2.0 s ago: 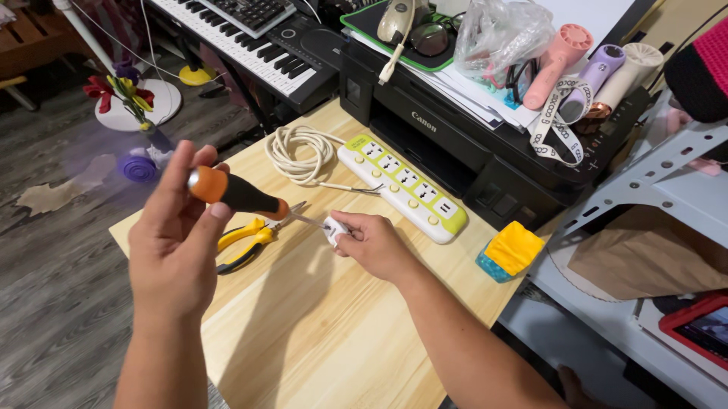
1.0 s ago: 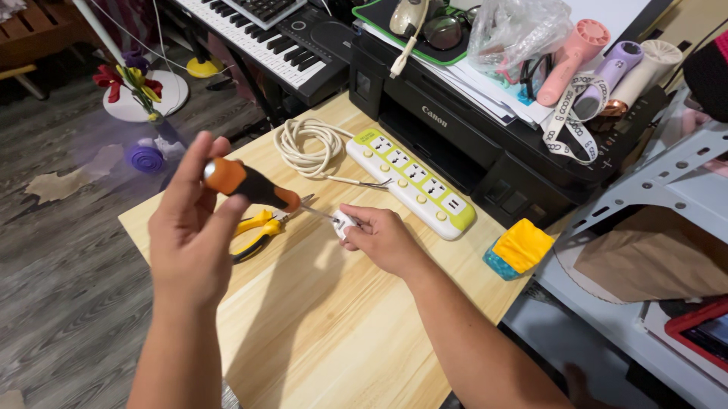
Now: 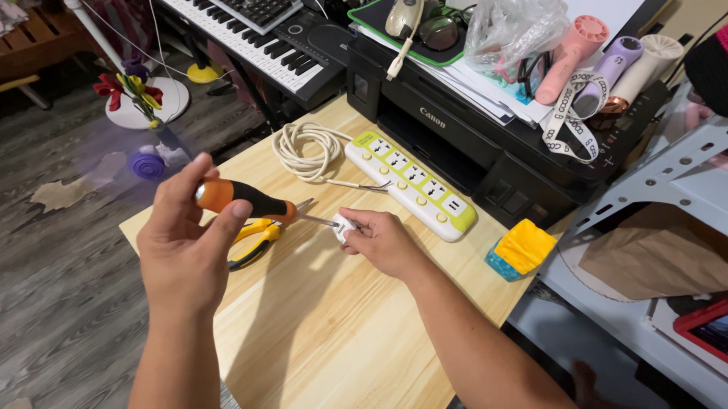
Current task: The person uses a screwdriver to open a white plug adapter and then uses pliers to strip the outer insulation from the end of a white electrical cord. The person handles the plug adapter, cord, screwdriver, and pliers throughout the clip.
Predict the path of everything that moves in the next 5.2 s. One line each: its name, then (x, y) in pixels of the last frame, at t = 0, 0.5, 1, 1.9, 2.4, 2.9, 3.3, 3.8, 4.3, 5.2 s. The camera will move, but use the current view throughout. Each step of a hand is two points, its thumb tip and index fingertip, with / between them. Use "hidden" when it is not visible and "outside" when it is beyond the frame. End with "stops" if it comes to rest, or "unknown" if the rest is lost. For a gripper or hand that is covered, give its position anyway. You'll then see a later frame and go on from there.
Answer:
orange and black screwdriver: (266, 207) (263, 202) (260, 209) (261, 205) (253, 209) (266, 230) (289, 245) (292, 236) (281, 236) (281, 236)
left hand: (248, 207)/(207, 153) (227, 207)/(198, 154) (240, 205)/(204, 157) (237, 207)/(197, 154) (245, 213)/(192, 165) (260, 251)/(215, 242) (288, 275)/(269, 274) (288, 264)/(284, 257) (317, 245)/(315, 223) (327, 232)/(325, 215)
right hand: (346, 233)/(340, 210) (345, 233)/(340, 211) (345, 235)/(340, 212) (347, 234)/(339, 214) (348, 233)/(341, 211) (341, 241)/(338, 213) (335, 244)/(332, 218) (329, 247)/(332, 224) (338, 232)/(335, 220) (342, 233)/(335, 216)

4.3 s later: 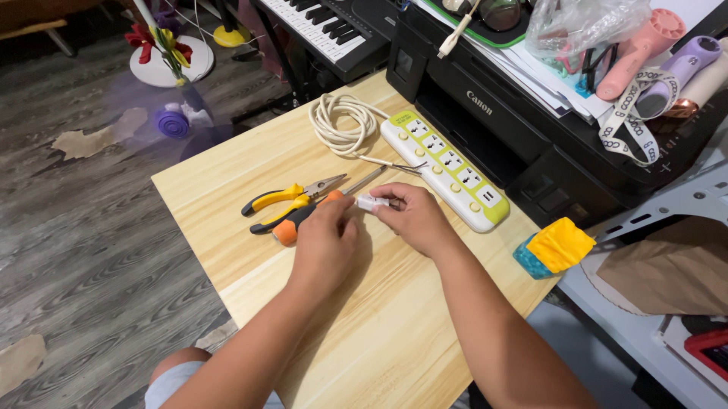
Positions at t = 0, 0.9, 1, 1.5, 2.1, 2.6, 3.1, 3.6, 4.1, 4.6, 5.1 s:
small white plug cover: hidden (369, 199) (370, 199) (372, 199) (370, 202) (371, 199) (385, 186) stops
left hand: (352, 217)/(352, 195) (362, 205)/(361, 188) (364, 206)/(360, 187) (373, 214)/(368, 191) (368, 215)/(364, 192) (370, 216)/(366, 190) (370, 221)/(363, 191) (370, 226)/(364, 203) (365, 213)/(362, 208) (360, 204)/(361, 204) (360, 209)/(362, 202)
right hand: (372, 207)/(368, 195) (376, 208)/(371, 191) (379, 210)/(373, 189) (376, 213)/(368, 191) (373, 213)/(367, 194) (372, 209)/(366, 189) (387, 197)/(385, 175) (385, 192)/(396, 173) (390, 184)/(403, 170) (384, 214)/(379, 196) (387, 212)/(383, 198)

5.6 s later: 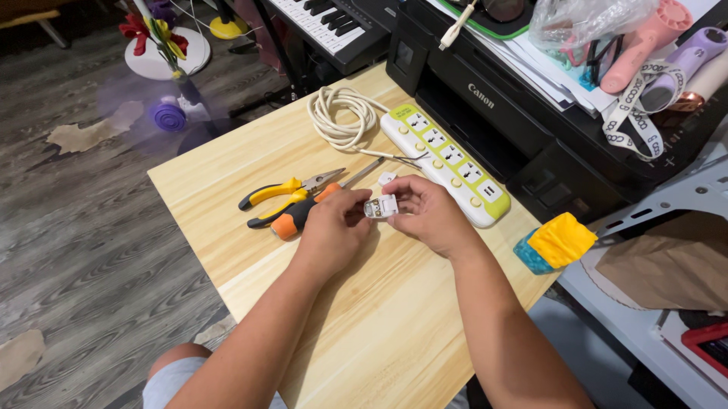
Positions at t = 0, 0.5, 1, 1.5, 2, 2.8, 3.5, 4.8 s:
orange and black screwdriver: (325, 194) (325, 194) (325, 194) (325, 194) (325, 194) (324, 194) (344, 139) (358, 143)
left hand: (368, 217)/(368, 194) (377, 223)/(369, 198) (373, 230)/(369, 199) (383, 223)/(379, 202) (379, 222)/(375, 204) (302, 228)/(300, 194) (350, 124)/(340, 58) (368, 132)/(372, 61)

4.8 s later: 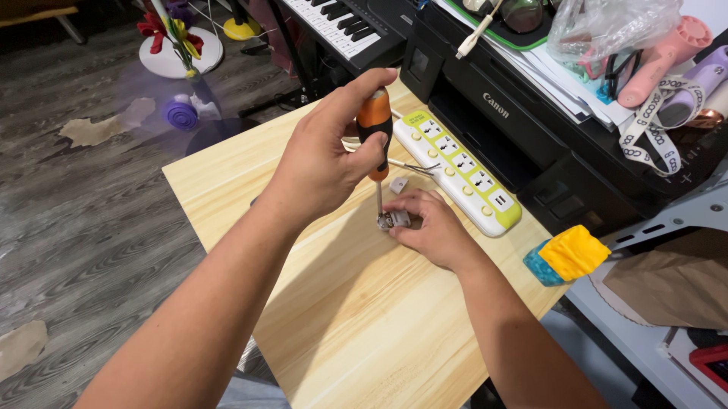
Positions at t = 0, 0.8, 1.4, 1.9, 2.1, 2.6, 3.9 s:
orange and black screwdriver: (377, 150) (399, 163) (388, 167) stops
left hand: (384, 139)/(392, 70) (409, 148)/(434, 96) (433, 144)/(438, 105) (418, 148)/(445, 94) (420, 147)/(424, 104) (427, 149)/(450, 92) (420, 154)/(430, 107)

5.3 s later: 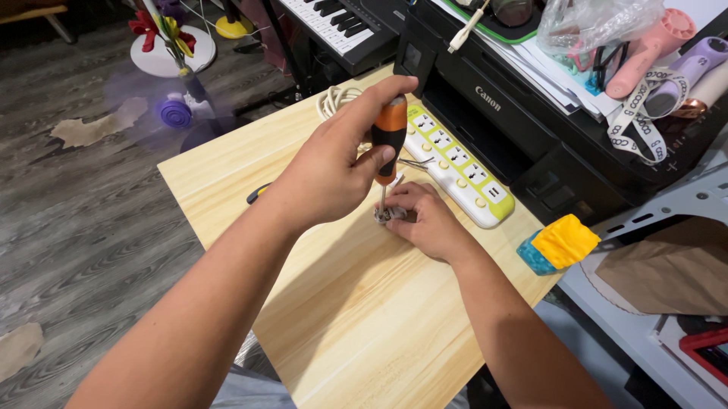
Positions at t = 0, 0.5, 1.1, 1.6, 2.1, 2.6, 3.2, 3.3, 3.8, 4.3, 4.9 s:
orange and black screwdriver: (387, 156) (391, 171) (405, 171) (404, 174) (396, 172) (403, 170) (422, 169) (414, 172) (406, 168) (409, 169) (405, 174)
left hand: (388, 154)/(409, 83) (426, 176)/(446, 126) (432, 172)/(452, 118) (428, 170)/(453, 124) (430, 172)/(448, 117) (425, 165)/(451, 111) (415, 165)/(444, 117) (423, 161)/(441, 114) (428, 160)/(446, 108) (404, 159)/(442, 106) (430, 174)/(450, 121)

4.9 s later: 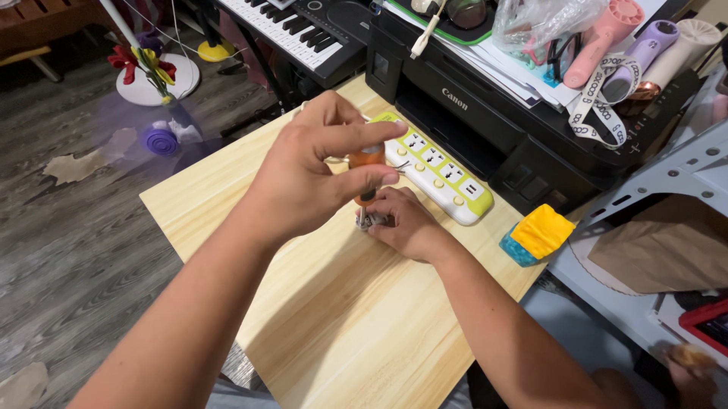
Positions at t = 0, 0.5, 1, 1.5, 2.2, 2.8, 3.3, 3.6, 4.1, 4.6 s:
orange and black screwdriver: (365, 182) (370, 181) (371, 179) (360, 174) (347, 149) (347, 164) (351, 168) (357, 171) (348, 173) (353, 167)
left hand: (390, 179)/(402, 127) (378, 175)/(409, 121) (389, 175)/(408, 123) (378, 172)/(389, 118) (356, 148)/(367, 77) (356, 158)/(364, 95) (358, 153)/(377, 90) (373, 154)/(385, 96) (372, 159)/(381, 117) (357, 151)/(377, 79)

